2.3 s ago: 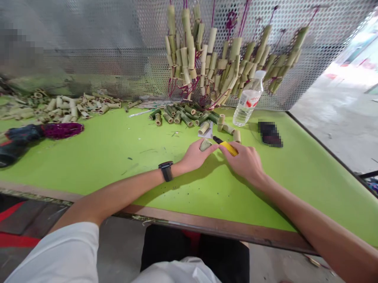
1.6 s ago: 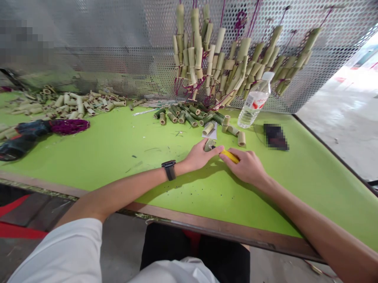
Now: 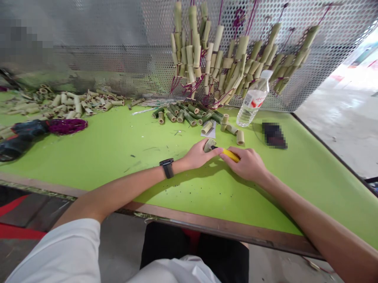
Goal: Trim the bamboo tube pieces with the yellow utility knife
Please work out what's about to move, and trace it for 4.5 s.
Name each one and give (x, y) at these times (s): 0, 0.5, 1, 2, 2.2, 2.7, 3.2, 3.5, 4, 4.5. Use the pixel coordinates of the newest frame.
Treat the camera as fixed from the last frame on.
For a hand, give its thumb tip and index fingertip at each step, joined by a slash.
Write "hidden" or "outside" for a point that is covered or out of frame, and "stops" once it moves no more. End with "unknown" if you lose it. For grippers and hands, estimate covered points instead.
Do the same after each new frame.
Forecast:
yellow utility knife: (227, 154) (228, 151) (243, 142) (232, 150) (232, 150) (232, 149) (232, 149) (231, 150) (231, 150) (227, 155)
left hand: (225, 149)/(212, 150) (224, 143)/(211, 149) (222, 142)/(210, 149) (216, 141)/(210, 144) (216, 140)/(212, 144) (209, 134)/(211, 146) (213, 136)/(212, 142) (212, 135)/(211, 144) (225, 153)/(213, 142) (226, 155)/(214, 149)
right hand: (219, 152)/(228, 162) (219, 148)/(229, 159) (232, 139)/(238, 149) (222, 148)/(234, 159) (222, 148)/(235, 159) (222, 149)/(233, 159) (223, 149)/(235, 159) (223, 149)/(234, 159) (223, 151)/(233, 159) (219, 154)/(229, 164)

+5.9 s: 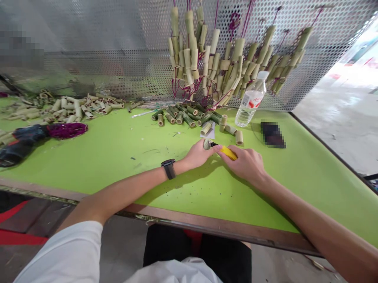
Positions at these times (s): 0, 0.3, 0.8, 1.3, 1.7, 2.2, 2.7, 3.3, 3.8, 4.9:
yellow utility knife: (226, 152) (242, 143) (232, 150) (230, 151) (228, 156) (227, 158) (227, 158) (227, 157) (234, 147) (229, 154)
left hand: (225, 145)/(211, 149) (223, 146)/(207, 146) (217, 143)/(210, 144) (214, 138)/(211, 140) (221, 154)/(213, 139) (224, 162)/(217, 142) (225, 161)/(217, 145) (225, 159)/(218, 145) (219, 145)/(214, 143) (220, 152)/(211, 137)
right hand: (217, 150)/(226, 158) (229, 140)/(237, 151) (222, 149)/(232, 158) (221, 152)/(231, 160) (218, 157)/(229, 164) (218, 159)/(230, 166) (218, 158)/(231, 166) (218, 157)/(229, 163) (223, 146)/(235, 156) (220, 154)/(227, 160)

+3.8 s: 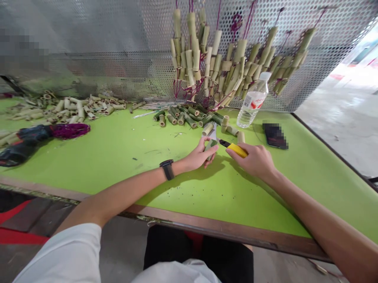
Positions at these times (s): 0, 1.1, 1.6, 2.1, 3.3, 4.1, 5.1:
yellow utility knife: (235, 149) (231, 156) (230, 156) (230, 155) (230, 157) (228, 160) (225, 160)
left hand: (220, 146)/(215, 144) (221, 153)/(213, 138) (224, 157)/(213, 139) (224, 157)/(213, 140) (224, 158)/(211, 139) (224, 164)/(214, 138) (225, 156)/(216, 140)
right hand: (225, 148)/(236, 157) (222, 155)/(228, 161) (222, 155)/(230, 162) (221, 156)/(229, 162) (220, 158)/(232, 165) (220, 161)/(232, 168) (219, 157)/(223, 163)

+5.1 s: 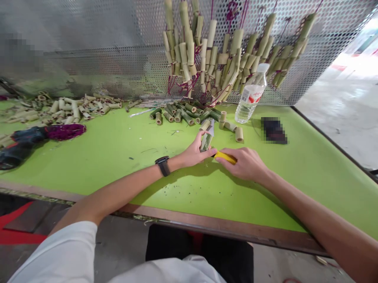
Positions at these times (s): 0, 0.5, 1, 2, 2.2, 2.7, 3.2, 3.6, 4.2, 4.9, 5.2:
yellow utility knife: (223, 156) (226, 157) (227, 151) (235, 146) (233, 146) (228, 152) (232, 146) (228, 152) stops
short green bamboo tube: (206, 142) (206, 143) (206, 144) (210, 150) (207, 145) stops
left hand: (222, 153)/(213, 137) (222, 158)/(211, 133) (222, 152)/(214, 137) (226, 162)/(216, 139) (223, 156)/(211, 135) (222, 150)/(213, 138) (224, 150)/(212, 138) (222, 149)/(208, 137) (221, 150)/(212, 140) (223, 152)/(211, 144) (224, 147)/(211, 148)
right hand: (217, 154)/(221, 159) (219, 157)/(225, 164) (221, 150)/(224, 155) (227, 144)/(229, 148) (225, 146)/(228, 152) (220, 152)/(226, 160) (226, 144)/(229, 151) (219, 151)/(228, 159) (220, 151)/(228, 159) (220, 151)/(226, 159) (218, 151)/(225, 158)

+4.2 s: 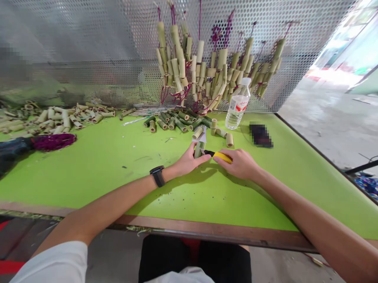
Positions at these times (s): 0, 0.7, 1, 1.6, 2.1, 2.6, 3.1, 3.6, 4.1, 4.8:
left hand: (213, 155)/(205, 146) (215, 158)/(204, 150) (215, 153)/(204, 154) (218, 156)/(204, 153) (217, 153)/(203, 153) (214, 148)/(203, 153) (217, 154)/(203, 153) (211, 147)/(203, 154) (215, 152)/(203, 153) (213, 147)/(202, 154)
right hand: (212, 157)/(221, 164) (212, 157)/(219, 164) (211, 156)/(218, 163) (211, 158)/(218, 165) (211, 156)/(218, 165) (210, 150)/(218, 158) (211, 156)/(220, 163) (213, 150)/(219, 157) (211, 155)/(219, 164) (214, 150)/(220, 156)

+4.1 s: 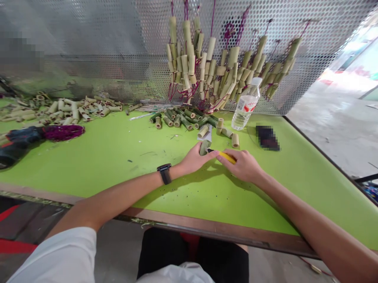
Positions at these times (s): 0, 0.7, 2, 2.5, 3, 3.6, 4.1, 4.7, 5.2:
right hand: (216, 154)/(223, 163) (220, 149)/(225, 156) (215, 156)/(223, 165) (215, 155)/(220, 163) (218, 151)/(221, 157) (213, 158)/(216, 165) (216, 158)/(220, 166) (216, 157)/(216, 160) (217, 155)/(216, 160)

